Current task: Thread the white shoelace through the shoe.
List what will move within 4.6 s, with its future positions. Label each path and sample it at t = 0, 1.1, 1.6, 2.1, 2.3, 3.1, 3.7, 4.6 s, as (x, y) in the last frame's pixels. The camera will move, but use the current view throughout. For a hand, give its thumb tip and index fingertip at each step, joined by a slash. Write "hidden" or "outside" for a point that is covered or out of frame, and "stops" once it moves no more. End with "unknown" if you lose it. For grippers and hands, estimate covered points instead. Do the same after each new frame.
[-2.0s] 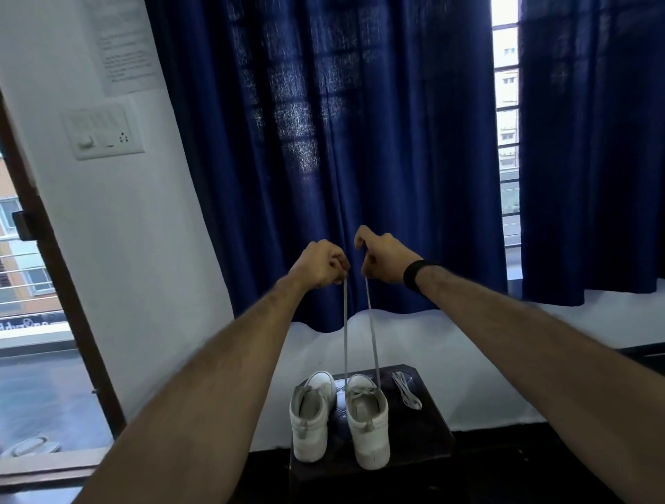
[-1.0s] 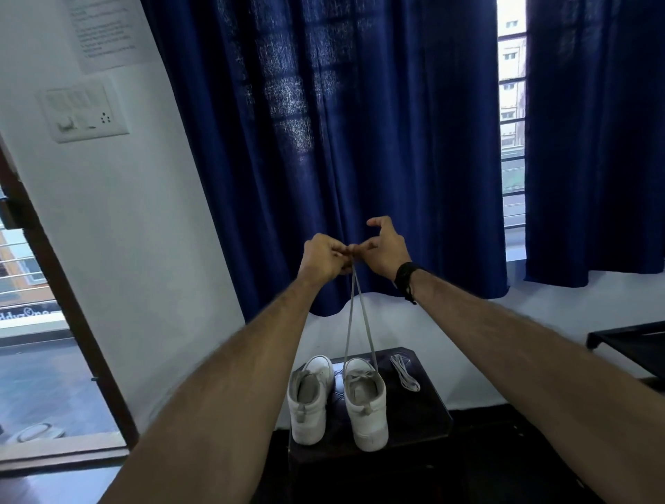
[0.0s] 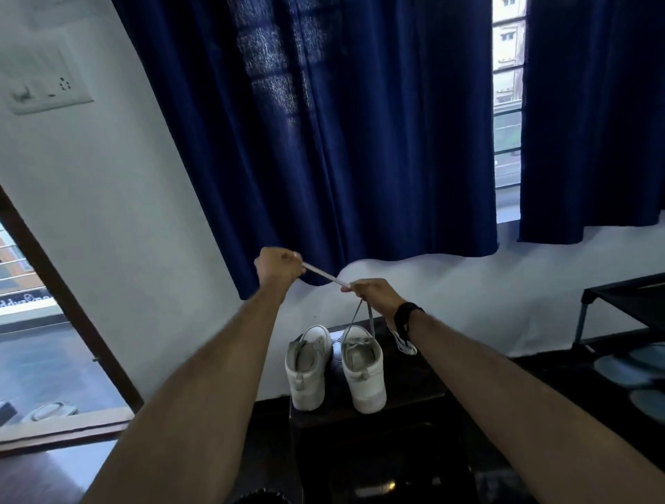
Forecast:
white shoelace: (351, 290) (357, 309) (352, 327) (353, 324) (358, 323) (354, 345) (351, 346) (356, 340)
left hand: (296, 262)/(300, 263) (360, 312)/(363, 313) (355, 318)/(352, 318) (361, 309)/(357, 307) (355, 327)/(342, 321) (348, 348)/(343, 352) (350, 347)/(346, 354) (311, 359)/(299, 349)
right hand: (353, 287)/(343, 292) (366, 288)/(357, 285) (364, 333)/(359, 339) (353, 317)/(352, 324) (360, 314)/(360, 326) (360, 356)/(363, 350) (357, 345)/(361, 343) (354, 370)/(359, 357)

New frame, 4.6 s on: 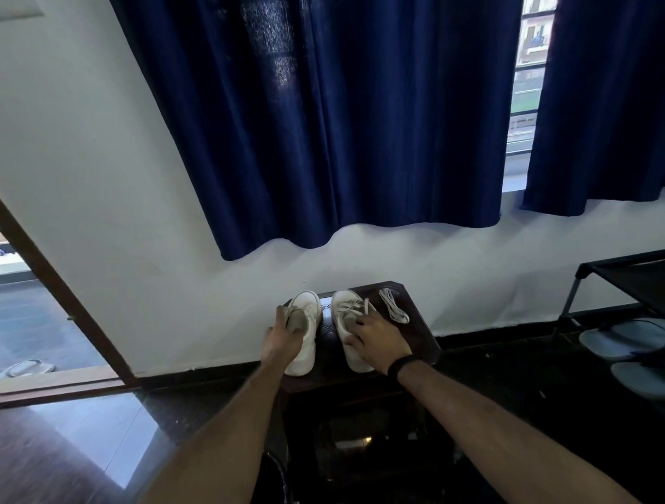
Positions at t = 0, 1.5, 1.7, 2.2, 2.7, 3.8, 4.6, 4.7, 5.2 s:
white sneaker: (301, 333) (318, 341) (318, 341) (318, 341) (318, 341) (318, 329) stops
white shoelace: (394, 307) (346, 276) (331, 284) (319, 296) (315, 301) (318, 312) (320, 317) stops
left hand: (301, 325)/(288, 315) (343, 268)/(356, 286) (331, 283)/(334, 283) (316, 292)/(320, 296) (313, 294)/(321, 294) (306, 331)/(302, 308) (303, 331)/(302, 308) (303, 332)/(302, 308) (305, 325)/(298, 305)
right hand: (346, 337)/(351, 325) (360, 278)/(353, 272) (342, 293)/(345, 279) (327, 274)/(329, 264) (304, 267)/(305, 269) (315, 290)/(311, 295) (313, 293)/(308, 298) (312, 294)/(307, 301) (312, 307)/(302, 308)

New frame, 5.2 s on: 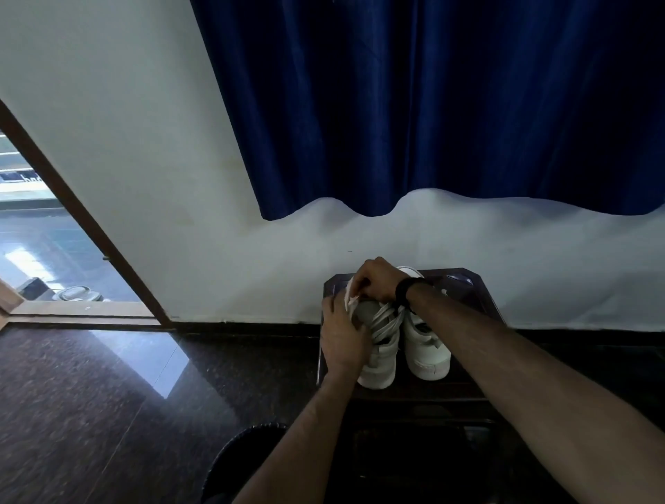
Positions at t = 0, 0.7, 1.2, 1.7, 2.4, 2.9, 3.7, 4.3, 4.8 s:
white shoelace: (376, 316) (374, 315) (374, 317) (375, 322) (369, 297) (357, 307) (367, 263) (373, 262) (369, 283)
left hand: (358, 321)/(350, 293) (352, 300)/(344, 282) (348, 297)/(340, 285) (353, 296)/(350, 285) (352, 307)/(350, 281) (317, 277)/(340, 297) (361, 195)/(375, 208) (398, 217)/(410, 233) (332, 234)/(303, 219)
right hand: (365, 295)/(352, 295) (363, 285)/(359, 280) (358, 290)/(368, 287) (363, 289)/(370, 293) (357, 264)/(361, 271) (364, 292)/(380, 287) (373, 181)/(377, 202) (397, 190)/(398, 209) (439, 201)/(430, 221)

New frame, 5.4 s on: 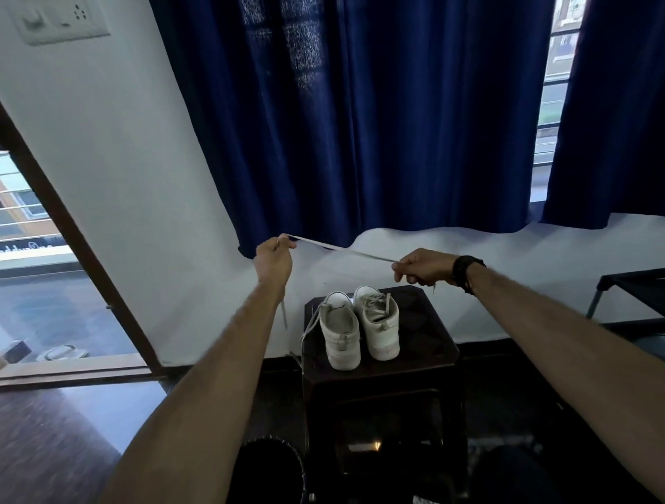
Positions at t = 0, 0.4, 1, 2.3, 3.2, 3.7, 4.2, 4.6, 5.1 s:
white shoelace: (296, 241) (319, 211) (333, 289) (330, 295) (342, 295) (341, 295) (341, 295) (337, 293) (344, 296)
left hand: (284, 238)/(297, 248) (310, 212)/(319, 220) (349, 297)/(342, 296) (347, 306)/(351, 305) (348, 308)/(343, 303) (349, 307)/(348, 299) (350, 306)/(350, 299) (352, 303)/(353, 295) (340, 305)/(345, 304)
right hand: (392, 264)/(398, 283) (377, 253)/(375, 274) (347, 287)/(346, 285) (355, 299)/(357, 299) (358, 301)/(353, 301) (363, 295)/(368, 281) (357, 295)/(368, 279) (357, 292)/(361, 268) (349, 298)/(357, 283)

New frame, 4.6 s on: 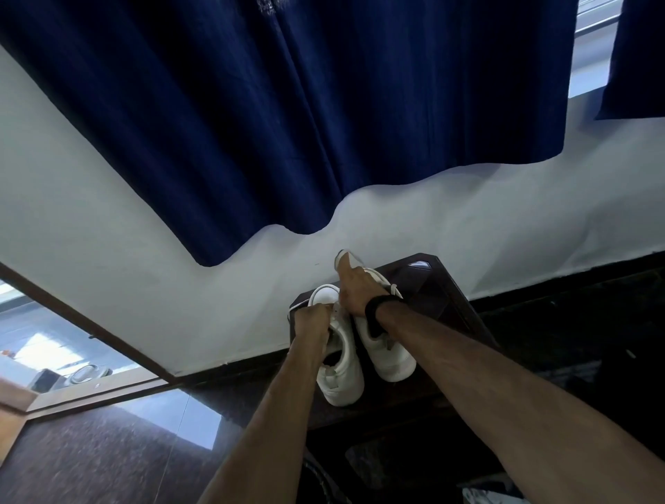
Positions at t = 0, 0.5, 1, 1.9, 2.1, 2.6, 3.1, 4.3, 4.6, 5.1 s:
white shoelace: (320, 294) (329, 297) (321, 294) (307, 310) (312, 310) (324, 299) (307, 304) (299, 309) (298, 309) (293, 314)
left hand: (340, 308)/(340, 295) (325, 310)/(332, 307) (291, 287)/(300, 283) (311, 316)/(316, 304) (307, 318)/(321, 314) (312, 321)/(315, 311) (294, 323)/(305, 311) (301, 317)/(306, 325) (299, 317)/(299, 330) (287, 298)/(289, 306)
right hand: (345, 287)/(346, 251) (337, 298)/(344, 273) (324, 319)/(352, 296) (319, 309)/(324, 329) (327, 309)/(333, 322) (338, 297)/(341, 300) (310, 305)/(309, 302) (312, 284)/(316, 311) (315, 296)/(319, 313) (314, 317)/(318, 309)

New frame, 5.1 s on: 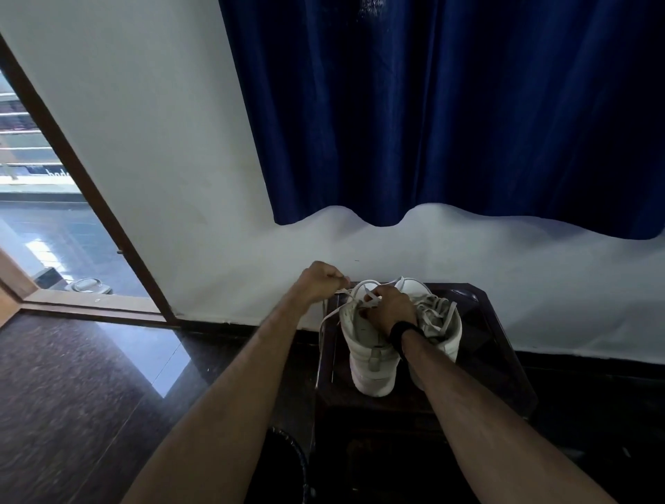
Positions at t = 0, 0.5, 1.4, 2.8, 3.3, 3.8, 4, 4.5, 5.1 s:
white sneaker: (369, 341) (372, 343) (375, 346) (375, 346) (375, 346) (369, 341) (372, 339) (372, 343) (376, 354)
white shoelace: (347, 296) (353, 290) (376, 275) (370, 289) (368, 288) (369, 284) (375, 279) (384, 255) (387, 208)
left hand: (348, 280)/(346, 288) (355, 267)/(356, 262) (371, 270)/(376, 273) (367, 277)/(368, 276) (365, 282)/(364, 273) (367, 248)/(372, 256) (373, 239)/(377, 248) (384, 178)/(393, 183) (379, 44)/(384, 43)
right hand: (361, 307)/(365, 301) (375, 277)/(372, 286) (394, 275)/(383, 264) (376, 287)/(372, 288) (376, 290)/(372, 289) (368, 332)/(392, 301) (356, 347)/(362, 339) (355, 340)/(354, 309) (360, 284)/(408, 255)

